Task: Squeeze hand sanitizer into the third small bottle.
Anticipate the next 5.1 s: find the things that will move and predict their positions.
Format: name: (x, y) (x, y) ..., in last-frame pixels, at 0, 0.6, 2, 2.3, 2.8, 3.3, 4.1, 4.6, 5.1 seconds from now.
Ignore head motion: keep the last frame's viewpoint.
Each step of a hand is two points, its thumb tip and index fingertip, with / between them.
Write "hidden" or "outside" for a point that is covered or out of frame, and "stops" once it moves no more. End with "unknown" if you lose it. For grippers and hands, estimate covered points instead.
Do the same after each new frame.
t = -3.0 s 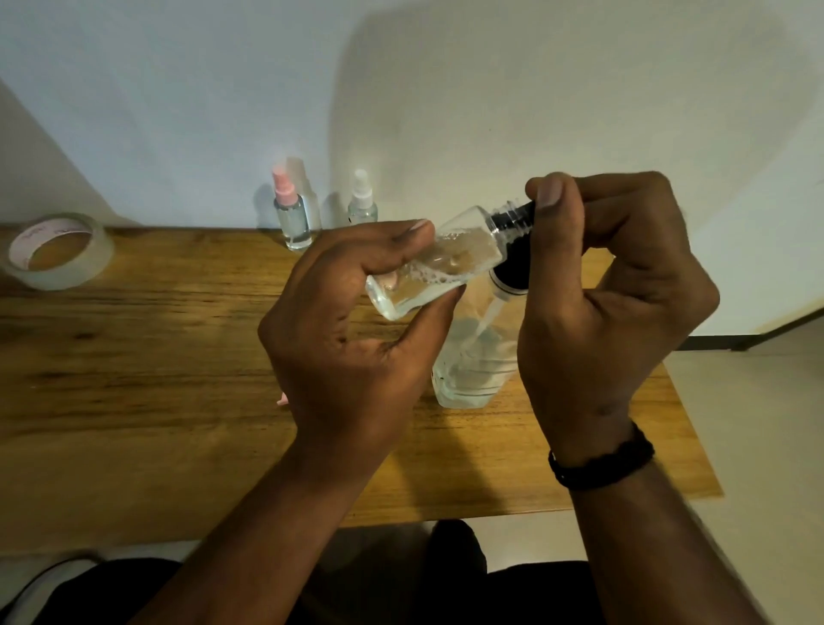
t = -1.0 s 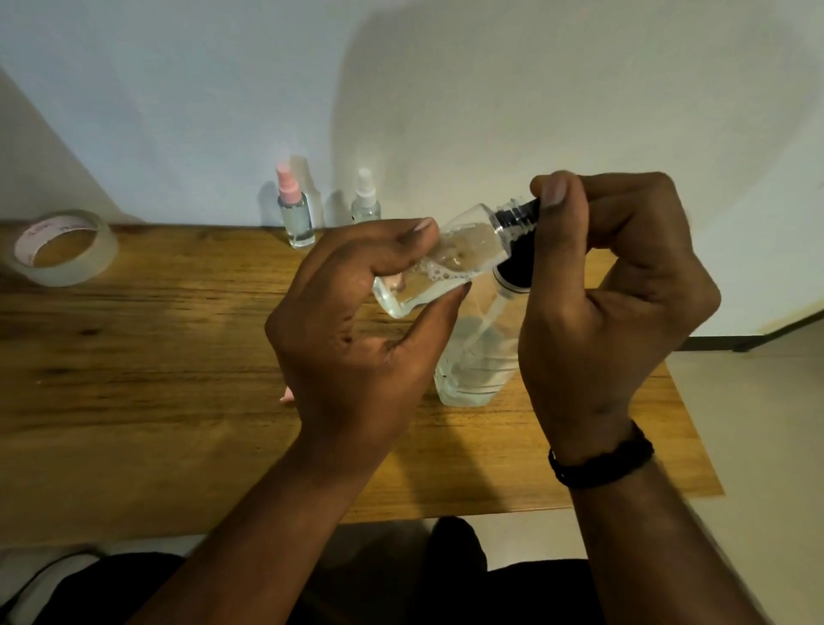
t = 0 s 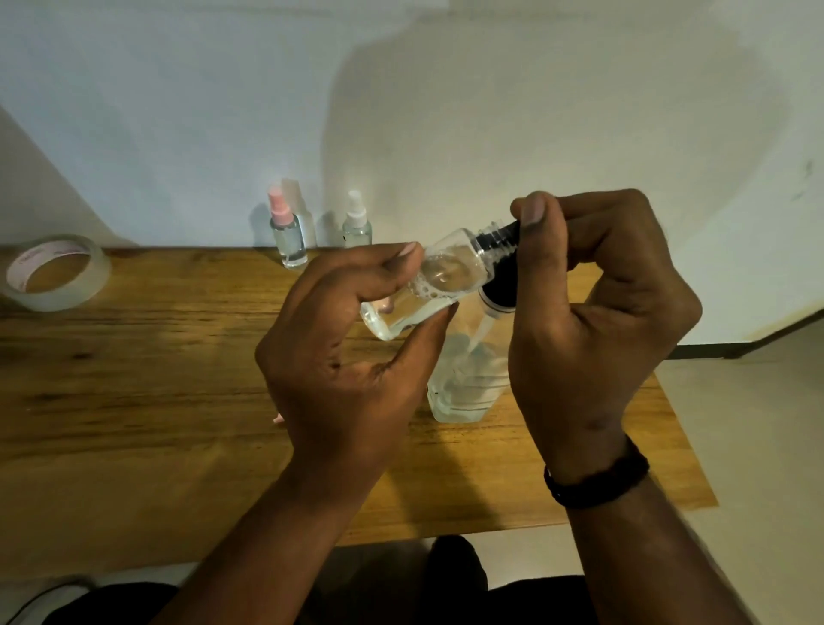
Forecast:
small clear plastic bottle: (427, 283) (440, 280) stops
left hand: (441, 291)/(397, 255) (448, 287)/(401, 253) (456, 288)/(407, 249) (455, 288)/(407, 251) (455, 285)/(407, 249) (456, 285)/(409, 242) (454, 285)/(406, 247) stops
right hand: (554, 207)/(526, 251) (566, 203)/(538, 246) (573, 200)/(545, 245) (561, 210)/(534, 253) stops

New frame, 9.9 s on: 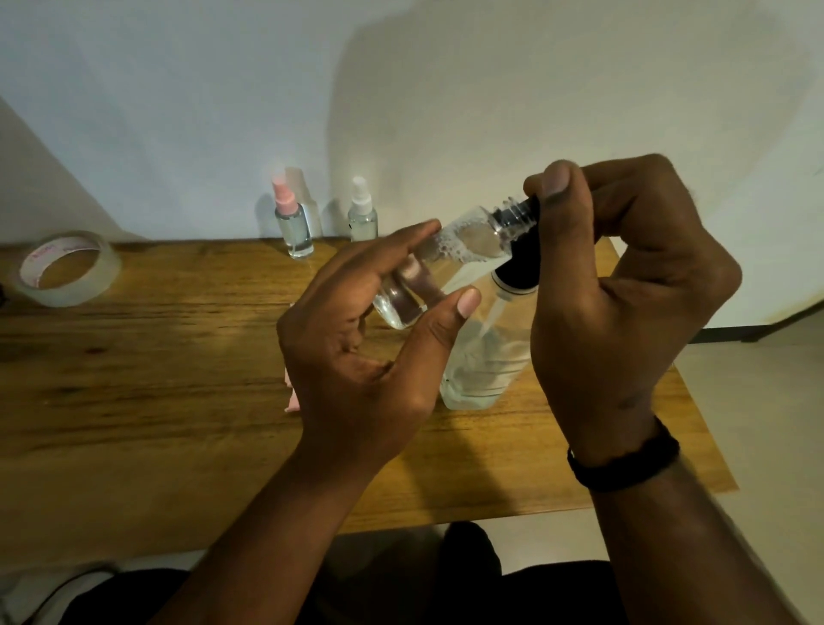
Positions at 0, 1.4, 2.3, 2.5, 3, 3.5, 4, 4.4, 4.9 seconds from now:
left hand: (455, 284)/(417, 226) (455, 287)/(421, 239) (456, 290)/(418, 238) (460, 287)/(418, 233) (459, 287)/(410, 231) (448, 286)/(396, 233) (450, 287)/(398, 231) (459, 292)/(411, 235) (456, 289)/(415, 233)
right hand: (575, 182)/(543, 229) (572, 188)/(541, 234) (569, 187)/(538, 234) (573, 183)/(541, 226) (573, 183)/(542, 229) (575, 176)/(544, 230) (570, 179)/(541, 228) (573, 180)/(541, 211) (558, 182)/(561, 187)

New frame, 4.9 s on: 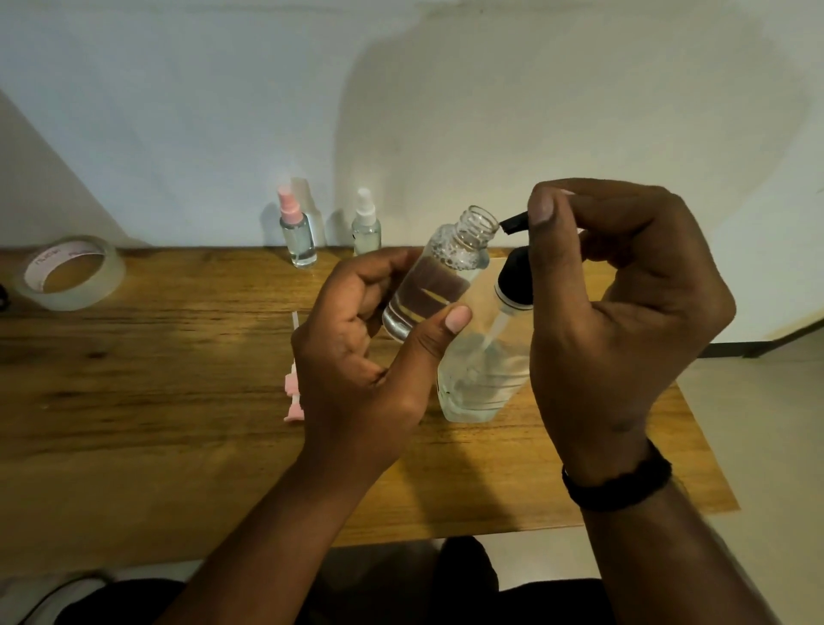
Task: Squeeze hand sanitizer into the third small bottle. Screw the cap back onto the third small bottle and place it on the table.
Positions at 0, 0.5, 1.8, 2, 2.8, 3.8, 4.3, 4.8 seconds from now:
small clear plastic bottle: (436, 277) (412, 260) (251, 287) (248, 285) outside hidden hidden hidden
pink pump cap with tube: (294, 385) (294, 385) (298, 398) (296, 398) (140, 50) hidden hidden hidden
left hand: (458, 304)/(418, 248) (429, 289)/(376, 228) (286, 302)/(237, 273) (285, 299)/(237, 270) unknown
right hand: (560, 201)/(564, 206) (611, 139)/(642, 111) (291, 424)/(270, 399) (297, 414)/(276, 395) (251, 159)/(225, 111) unknown

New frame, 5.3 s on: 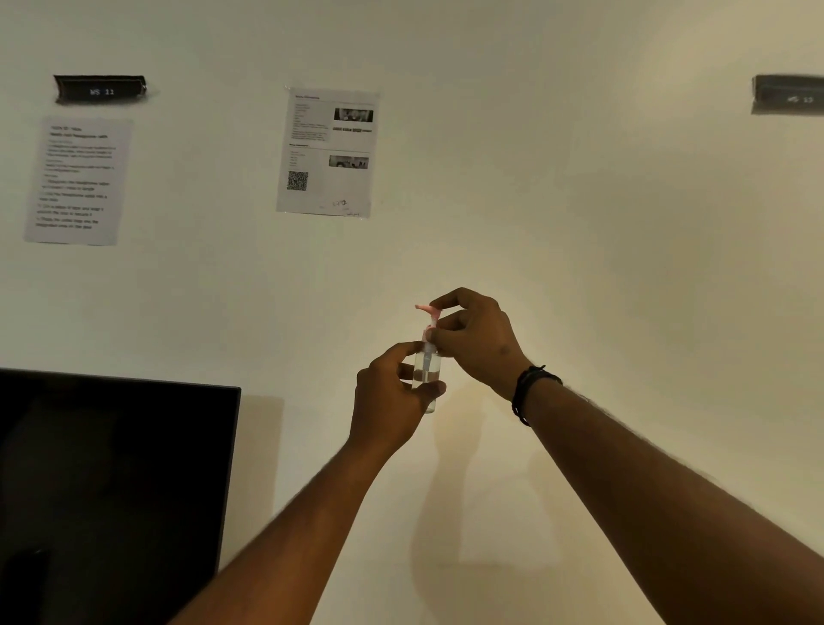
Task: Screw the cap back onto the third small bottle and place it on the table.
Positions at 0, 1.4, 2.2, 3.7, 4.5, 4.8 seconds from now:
small clear plastic bottle: (427, 376) (427, 383) (426, 388) (426, 395) (426, 400) (423, 407)
pink pump cap with tube: (430, 330) (431, 336) (434, 340) (428, 348) (426, 354) (422, 361)
left hand: (443, 380)/(423, 346) (444, 389)/(422, 352) (444, 390)/(419, 357) (445, 400)/(421, 368) (442, 394)/(424, 372) (438, 403)/(420, 382)
right hand: (429, 330)/(433, 312) (429, 340)/(430, 321) (418, 345)/(435, 324) (417, 358)/(428, 337) (420, 364)/(424, 337) (419, 371)/(418, 345)

